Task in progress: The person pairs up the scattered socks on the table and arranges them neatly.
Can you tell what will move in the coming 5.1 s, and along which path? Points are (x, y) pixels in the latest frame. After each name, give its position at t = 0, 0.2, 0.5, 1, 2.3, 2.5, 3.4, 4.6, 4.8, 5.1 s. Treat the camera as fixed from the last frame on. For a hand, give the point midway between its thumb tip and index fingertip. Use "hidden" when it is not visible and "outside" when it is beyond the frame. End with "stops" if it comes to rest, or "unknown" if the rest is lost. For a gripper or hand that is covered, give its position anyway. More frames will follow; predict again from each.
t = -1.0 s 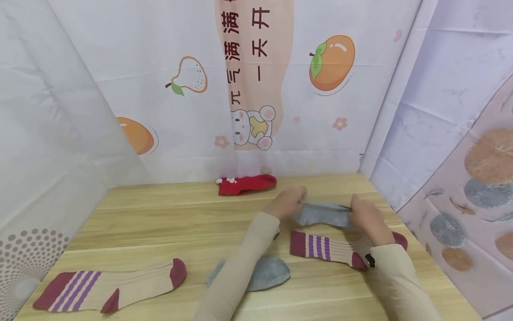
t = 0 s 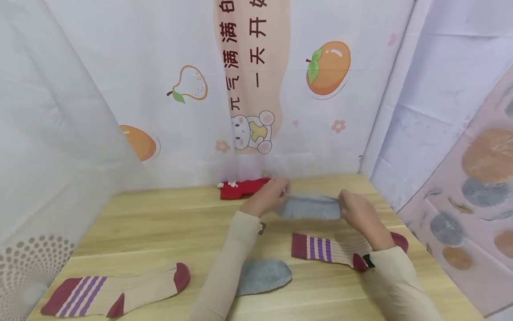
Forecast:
gray ankle sock: (309, 208) (305, 212) (291, 222) (278, 227) (254, 255) (252, 265) (252, 276) (248, 263) (248, 258) (245, 250)
left hand: (287, 199) (282, 205) (268, 214) (250, 223) (221, 255) (221, 262) (224, 265) (242, 294) (240, 287) (240, 274)
right hand: (341, 203) (337, 207) (323, 218) (312, 220) (289, 244) (286, 253) (281, 262) (258, 281) (256, 276) (253, 264)

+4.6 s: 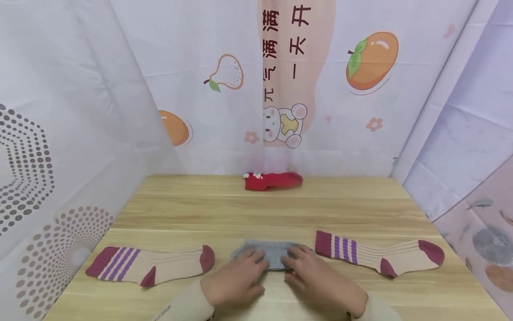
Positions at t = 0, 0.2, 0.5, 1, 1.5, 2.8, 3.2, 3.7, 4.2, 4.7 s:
gray ankle sock: (273, 253) (273, 249) (270, 240) (271, 226) (274, 211) (274, 196) stops
left hand: (264, 282) (263, 275) (263, 263) (267, 246) (269, 227) (270, 215) (255, 232) (194, 240) (128, 239) (111, 251)
right hand: (281, 272) (279, 267) (277, 255) (279, 240) (282, 221) (275, 216) (257, 233) (222, 252) (194, 259) (202, 273)

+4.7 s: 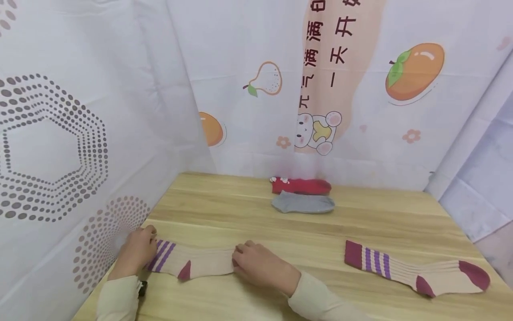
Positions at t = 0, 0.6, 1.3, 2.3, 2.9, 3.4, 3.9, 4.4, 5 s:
beige sock with purple stripes: (191, 261) (194, 265) (221, 252) (277, 255) (306, 253) (311, 271) (312, 277) (322, 276) (322, 276)
left hand: (149, 240) (150, 247) (166, 241) (208, 243) (235, 237) (243, 256) (245, 264) (253, 251) (310, 241)
right hand: (233, 270) (242, 266) (274, 255) (334, 259) (364, 269) (367, 280) (364, 284) (370, 273) (402, 256)

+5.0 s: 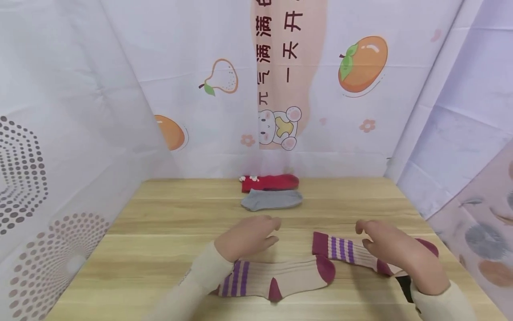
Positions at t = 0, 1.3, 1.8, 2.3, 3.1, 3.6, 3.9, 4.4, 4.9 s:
beige sock with purple stripes: (365, 252) (365, 252) (373, 253) (373, 229) (364, 221) (363, 219) (361, 219) (361, 221) (360, 230)
left hand: (275, 238) (328, 241) (325, 241) (319, 230) (310, 221) (307, 218) (306, 218) (298, 216) (290, 220)

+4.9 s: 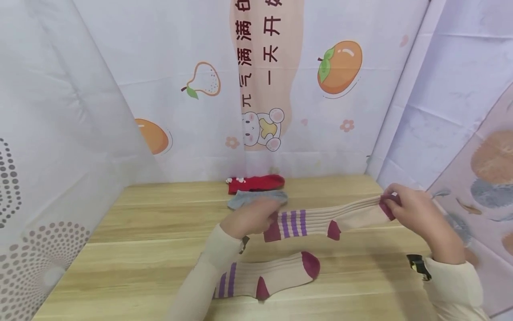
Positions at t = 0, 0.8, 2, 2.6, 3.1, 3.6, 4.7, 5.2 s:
beige sock with purple stripes: (331, 221) (288, 248) (259, 275) (259, 274) (260, 260) (260, 249) (261, 221) hidden
left hand: (275, 219) (226, 247) (212, 266) (240, 301) (242, 285) (243, 270) (246, 238) unknown
right hand: (385, 202) (340, 228) (309, 254) (277, 294) (277, 277) (276, 263) (277, 229) unknown

